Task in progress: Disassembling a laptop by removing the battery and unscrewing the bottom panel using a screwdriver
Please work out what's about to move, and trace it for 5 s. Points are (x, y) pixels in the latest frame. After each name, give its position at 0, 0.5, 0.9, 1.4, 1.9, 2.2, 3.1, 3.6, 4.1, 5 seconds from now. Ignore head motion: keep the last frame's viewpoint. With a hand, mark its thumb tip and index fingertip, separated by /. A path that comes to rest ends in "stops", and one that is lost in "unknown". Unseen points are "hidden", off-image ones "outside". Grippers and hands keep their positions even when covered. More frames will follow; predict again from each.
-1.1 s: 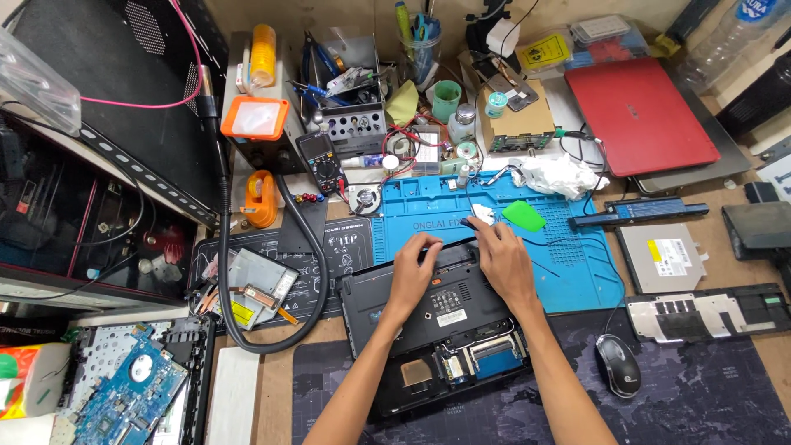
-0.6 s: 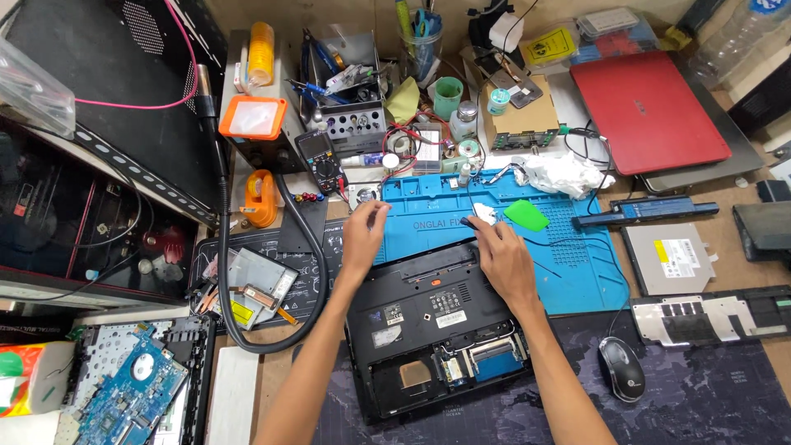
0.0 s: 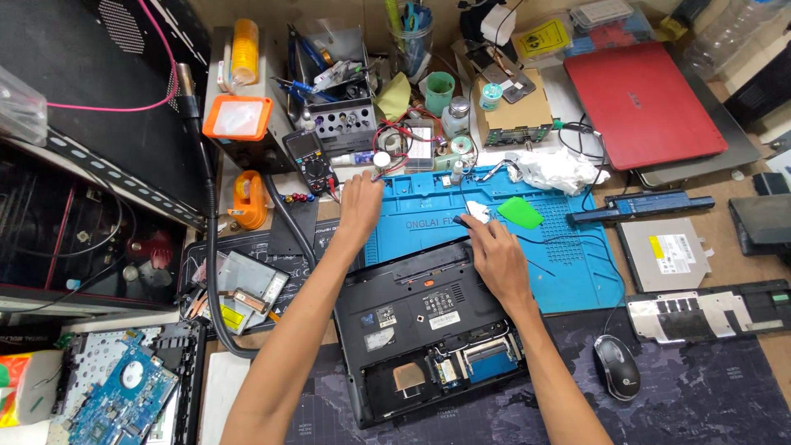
left hand: (376, 191)/(378, 190) (372, 185)/(376, 184) (381, 195)/(387, 194) (367, 198)/(380, 191) (372, 193)/(377, 190) (374, 194)/(379, 190) (377, 193)/(382, 191) (371, 197)/(378, 192) (372, 213)/(378, 201) (404, 255)/(397, 257)

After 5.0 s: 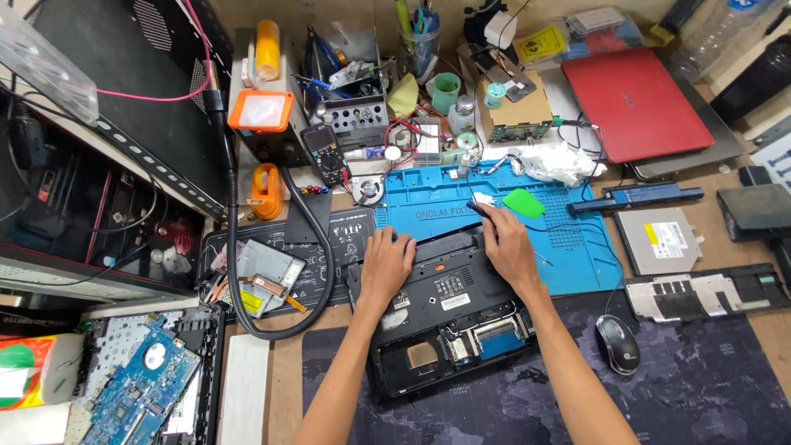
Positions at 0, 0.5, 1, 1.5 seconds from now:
dark blue precision screwdriver: (477, 209) (486, 195) (458, 210) (453, 208)
right hand: (485, 218)/(476, 206) (481, 200)/(480, 187) (454, 210)/(458, 203) (450, 211)/(452, 202)

